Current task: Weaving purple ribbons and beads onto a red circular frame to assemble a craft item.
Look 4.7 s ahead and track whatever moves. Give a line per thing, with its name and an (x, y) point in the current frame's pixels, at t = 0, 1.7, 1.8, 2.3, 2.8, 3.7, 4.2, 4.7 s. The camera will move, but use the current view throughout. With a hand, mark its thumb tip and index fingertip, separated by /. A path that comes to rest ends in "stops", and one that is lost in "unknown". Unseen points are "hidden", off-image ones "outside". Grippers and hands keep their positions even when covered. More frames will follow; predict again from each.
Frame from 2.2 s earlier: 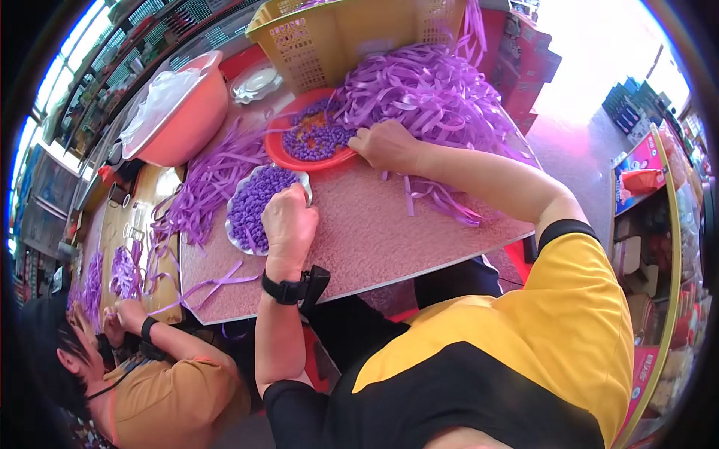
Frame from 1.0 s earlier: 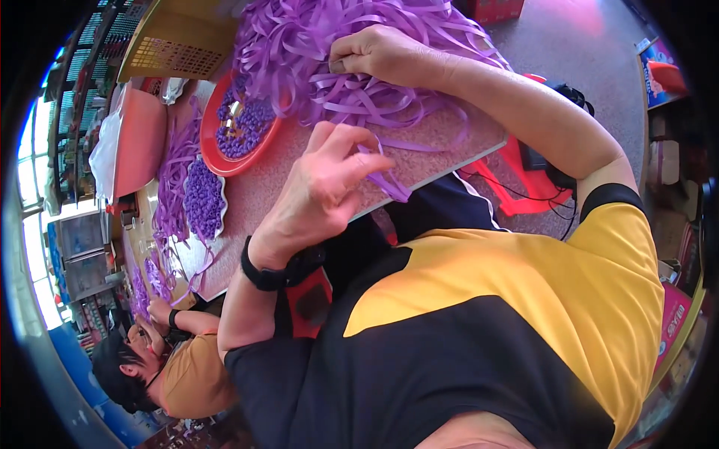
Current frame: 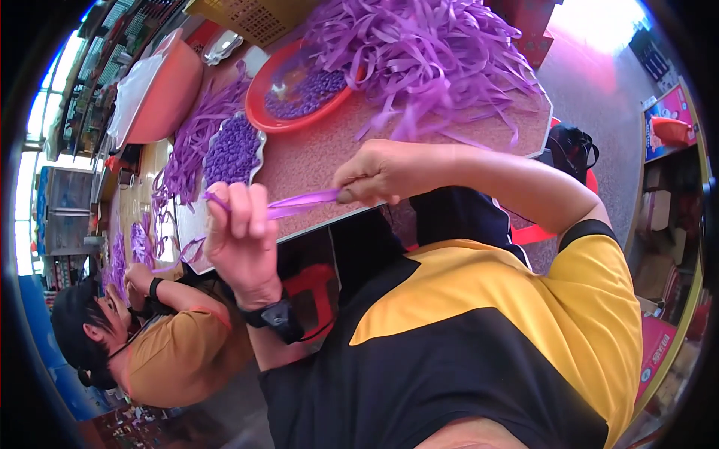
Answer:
bunch of purple ribbons: (292, 203) (210, 247) (210, 252) (237, 195) (262, 124) (333, 159) (335, 142) (330, 158)
left hand: (206, 202)/(223, 204) (156, 185)/(169, 180) (182, 175)/(197, 177) (230, 24)/(252, 38) (242, 13)/(265, 5) (323, 177)/(320, 161) (322, 163)/(325, 128) (314, 168)/(319, 160)
right hand: (342, 192)/(338, 189) (384, 63)/(388, 71) (386, 68)/(386, 74) outside unknown

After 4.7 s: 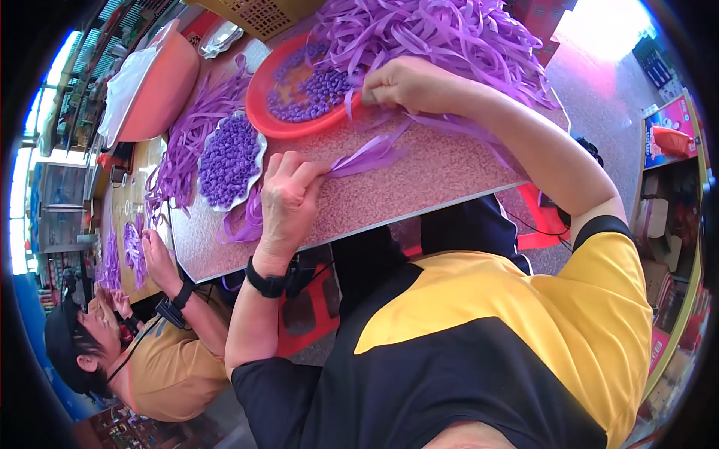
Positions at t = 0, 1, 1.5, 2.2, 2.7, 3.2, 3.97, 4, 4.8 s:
bunch of purple ribbons: (337, 168) (327, 203) (291, 217) (290, 214) (302, 207) (291, 213) (287, 211) (285, 212) (338, 192)
thin metal needle: hidden hidden (502, 170) (386, 150) (378, 140) (358, 144) (360, 146) (359, 145) (352, 116)
left hand: (320, 179)/(326, 171) (362, 191)/(353, 164) (369, 182)/(353, 161) (359, 176)/(346, 152) (373, 165)/(368, 158) (357, 164)/(353, 158) (339, 164)/(347, 163) (335, 164)/(344, 163) (341, 163)/(332, 151)
right hand: (368, 102)/(374, 109) (596, 139)/(573, 134) (521, 180)/(508, 176) (402, 155)/(408, 145) (396, 150)/(394, 141) (380, 157)/(374, 147) (382, 154)/(377, 147) (382, 153)/(377, 146) (373, 115)/(360, 118)

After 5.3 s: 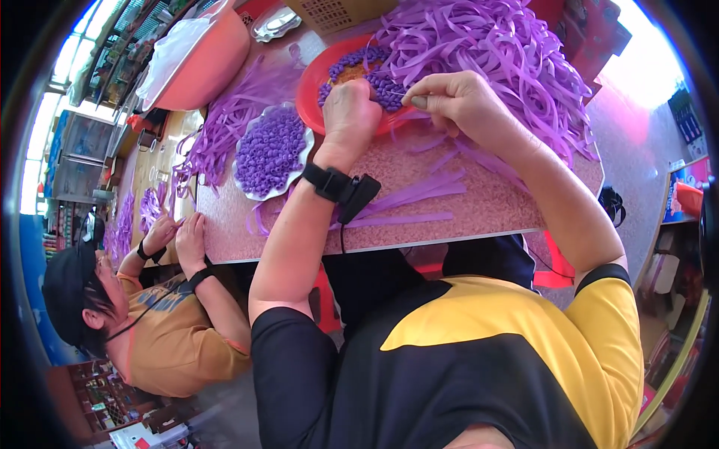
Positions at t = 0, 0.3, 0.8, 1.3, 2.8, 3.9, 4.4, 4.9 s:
thin metal needle: (398, 99) (405, 89) (392, 105) (397, 113) (409, 118) (370, 139) (379, 129) (384, 102)
small purple bead: hidden (374, 92) (379, 106) (391, 110) (400, 117) (319, 144) (354, 133) (379, 129)
left hand: (372, 104)/(370, 102) (370, 91)/(371, 88) (386, 113)/(378, 101) (391, 121)/(385, 109) (401, 123)/(395, 110) (301, 146)/(319, 133) (336, 134)/(353, 121) (365, 134)/(372, 117)
right hand: (417, 103)/(408, 105) (424, 96)/(413, 95) (427, 106)/(413, 96) (428, 115)/(415, 105) (423, 123)/(407, 114) (404, 140)/(381, 135) (414, 127)/(386, 122) (413, 122)/(391, 113)

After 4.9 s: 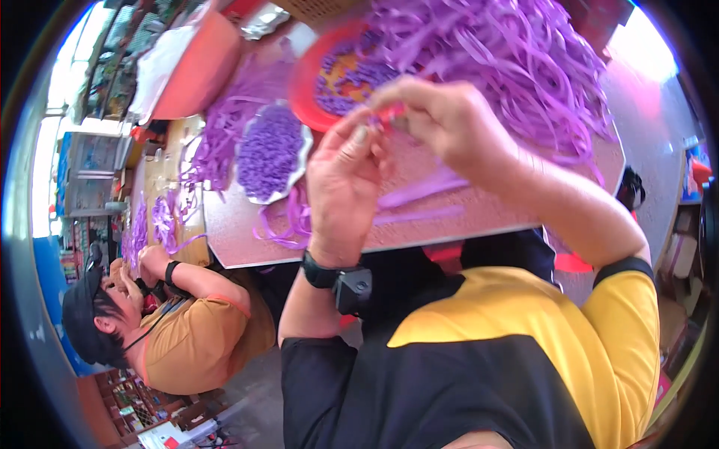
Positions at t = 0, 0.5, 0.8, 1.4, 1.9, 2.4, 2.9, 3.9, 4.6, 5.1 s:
thin metal needle: (372, 91) (371, 53) (384, 50) (397, 79) (402, 140) (398, 101) (410, 125) hidden hidden (421, 69)
small purple bead: (372, 121) hidden hidden hidden hidden hidden (402, 131) (394, 138) (347, 154) (324, 184)
single purple ribbon: hidden hidden hidden hidden hidden (398, 166) (394, 167) (402, 133) (367, 135) (350, 192)
left hand: (356, 129)/(364, 108) (441, 216)/(448, 206) (427, 190)/(430, 187) (430, 187)/(430, 183) (394, 140)/(397, 141) (400, 134)/(406, 130) (401, 134)/(406, 138) (384, 140)/(386, 142) (347, 157)/(348, 158) (314, 178)/(318, 167)
right hand: (410, 109)/(384, 101) (392, 72)/(390, 77) (408, 71)/(406, 84) (423, 94)/(420, 101) (411, 137)/(414, 135) (422, 115)/(423, 112) (443, 117)/(424, 110) (436, 122)/(421, 111) (461, 85)/(449, 80) (444, 58)/(430, 59)

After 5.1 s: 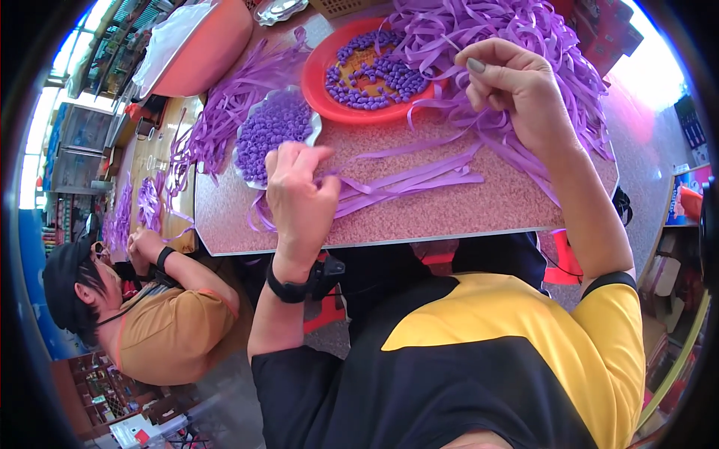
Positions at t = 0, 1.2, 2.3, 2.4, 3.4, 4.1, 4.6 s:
thin metal needle: (447, 72) (429, 76) (413, 116) (415, 117) (413, 129) (415, 142) (417, 146)
small purple bead: hidden hidden (403, 117) (405, 117) (404, 128) (401, 140) (403, 143)
left hand: (322, 165)/(329, 155) (389, 91)/(386, 84) (404, 121)/(392, 112) (405, 121)/(394, 111) (410, 137)/(397, 121) (416, 148)/(399, 133) (415, 152)/(402, 137)
right hand: (470, 66)/(457, 64) (454, 89)/(440, 86) (447, 120)/(427, 114) (448, 120)/(428, 115) (436, 132)/(420, 127) (433, 147)/(424, 139) (428, 151)/(424, 146)

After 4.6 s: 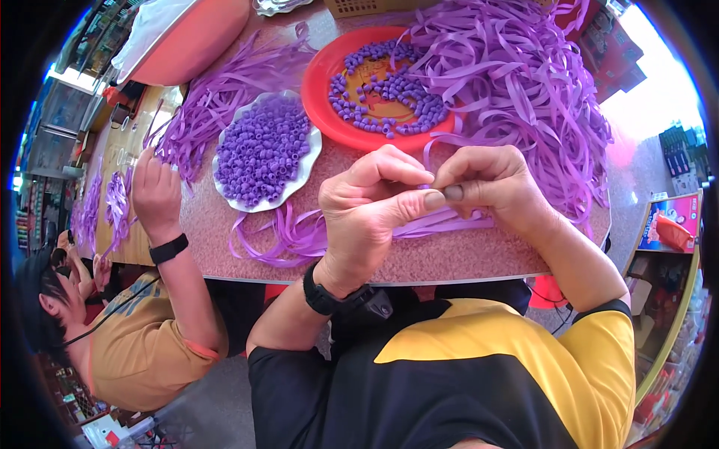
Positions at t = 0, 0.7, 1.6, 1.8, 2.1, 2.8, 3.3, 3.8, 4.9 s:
thin metal needle: (434, 187) (431, 185) (426, 162) (426, 163) (425, 160) (426, 153) (478, 101) (505, 99) (513, 115)
single purple ribbon: (357, 217) (357, 217) (357, 217) (357, 217) (357, 217) (357, 217) (357, 217) (357, 217) (376, 228)
small purple bead: hidden hidden hidden hidden (301, 142) (405, 148) hidden hidden hidden
left hand: (437, 200)/(426, 181) (434, 197)/(423, 176) (276, 172)/(268, 159) (276, 167)/(272, 156) (292, 144)/(299, 136) (393, 153)/(404, 136) (346, 158)/(353, 139) (340, 194)/(341, 187) (386, 224)/(394, 223)
right hand: (446, 195)/(441, 188) (444, 191)/(440, 187) (455, 169)/(444, 166) (453, 170)/(443, 167) (455, 168)/(442, 163) (460, 162)/(440, 151) (504, 117)/(486, 102) (534, 95)/(520, 102) (533, 130)/(519, 137)

